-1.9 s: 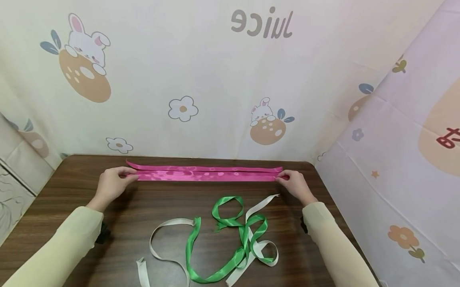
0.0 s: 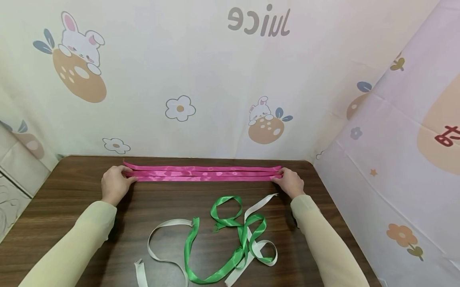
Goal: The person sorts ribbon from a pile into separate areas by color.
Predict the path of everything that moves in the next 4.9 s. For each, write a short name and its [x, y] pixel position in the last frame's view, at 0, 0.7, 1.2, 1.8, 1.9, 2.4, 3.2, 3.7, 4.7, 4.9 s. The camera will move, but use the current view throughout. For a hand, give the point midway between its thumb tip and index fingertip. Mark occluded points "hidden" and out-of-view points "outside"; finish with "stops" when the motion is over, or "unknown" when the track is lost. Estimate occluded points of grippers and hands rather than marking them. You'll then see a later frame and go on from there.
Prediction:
left hand: [139, 175] [138, 173] [146, 174] [155, 184] [156, 187] [159, 208] [161, 228] [161, 232] stops
right hand: [283, 177] [285, 175] [283, 174] [268, 177] [264, 178] [243, 186] [209, 201] [193, 214] [194, 219] [196, 214]

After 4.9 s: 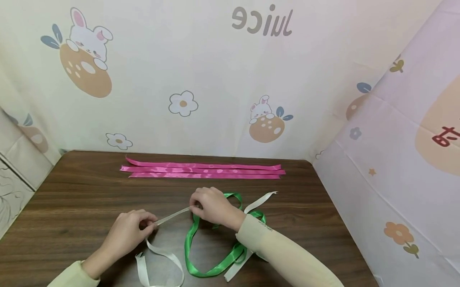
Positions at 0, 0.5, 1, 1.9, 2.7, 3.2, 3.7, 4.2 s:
white ribbon: [168, 255] [155, 245] [152, 218] [183, 201] [203, 189] stops
left hand: [161, 226] [160, 224] [159, 220] [153, 215] [144, 197] [148, 187] stops
right hand: [197, 209] [212, 196] [233, 186] [261, 181] [278, 183] [277, 186] [276, 189] [276, 190]

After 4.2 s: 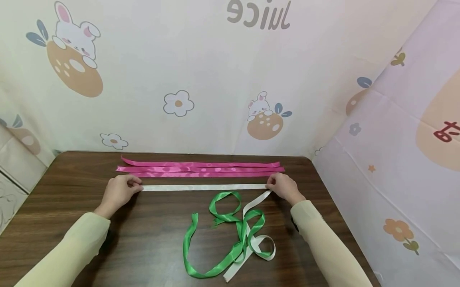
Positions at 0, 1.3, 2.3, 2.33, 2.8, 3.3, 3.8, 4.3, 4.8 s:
white ribbon: [255, 248] [255, 248] [255, 248] [255, 248] [255, 248] [255, 248] [241, 262] [264, 243] [262, 261]
green satin ribbon: [226, 215] [226, 215] [226, 215] [226, 215] [226, 215] [222, 222] [207, 236] [194, 258] [199, 260]
green satin ribbon: [226, 261] [226, 261] [226, 261] [226, 261] [226, 261] [227, 262] [218, 264] [208, 276] [209, 276]
left hand: [147, 187] [151, 180] [189, 203] [192, 205] [215, 225] [212, 239] [192, 259] [174, 274] [189, 250]
right hand: [275, 188] [278, 181] [255, 195] [254, 196] [246, 210] [241, 224] [233, 242] [221, 266] [237, 240]

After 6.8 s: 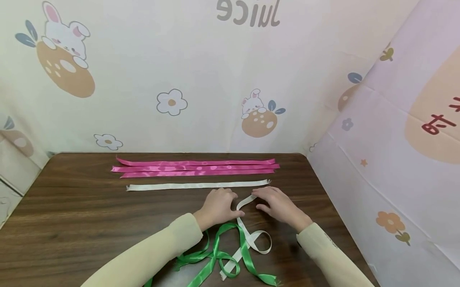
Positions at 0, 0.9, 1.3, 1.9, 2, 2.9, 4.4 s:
white ribbon: [254, 243] [254, 246] [254, 246] [247, 240] [245, 238] [222, 182] [204, 185]
left hand: [247, 208] [247, 210] [251, 207] [256, 205] [257, 205] [229, 184] [140, 189]
right hand: [261, 202] [262, 211] [262, 210] [277, 193] [280, 190] [296, 181] [285, 184]

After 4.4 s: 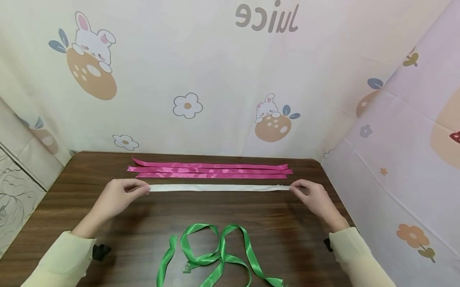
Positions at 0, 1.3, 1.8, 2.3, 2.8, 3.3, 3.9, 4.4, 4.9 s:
white ribbon: [217, 187] [212, 194] stops
left hand: [155, 189] [148, 195] [147, 195] [146, 194] [140, 194] [137, 192] [141, 190] [159, 195] [177, 208]
right hand: [299, 190] [292, 195] [292, 196] [294, 196] [295, 196] [296, 196] [302, 195] [289, 194] [264, 200]

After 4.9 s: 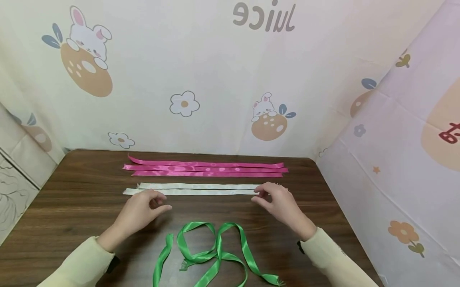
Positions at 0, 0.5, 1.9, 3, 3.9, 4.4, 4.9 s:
green satin ribbon: [195, 256] [195, 256] [191, 250] [197, 228] [202, 205] [209, 200] [209, 200]
left hand: [174, 206] [187, 223] [195, 223] [201, 219] [183, 208] [174, 204] [169, 206]
right hand: [261, 198] [241, 207] [221, 217] [224, 223] [259, 201] [275, 197] [277, 196]

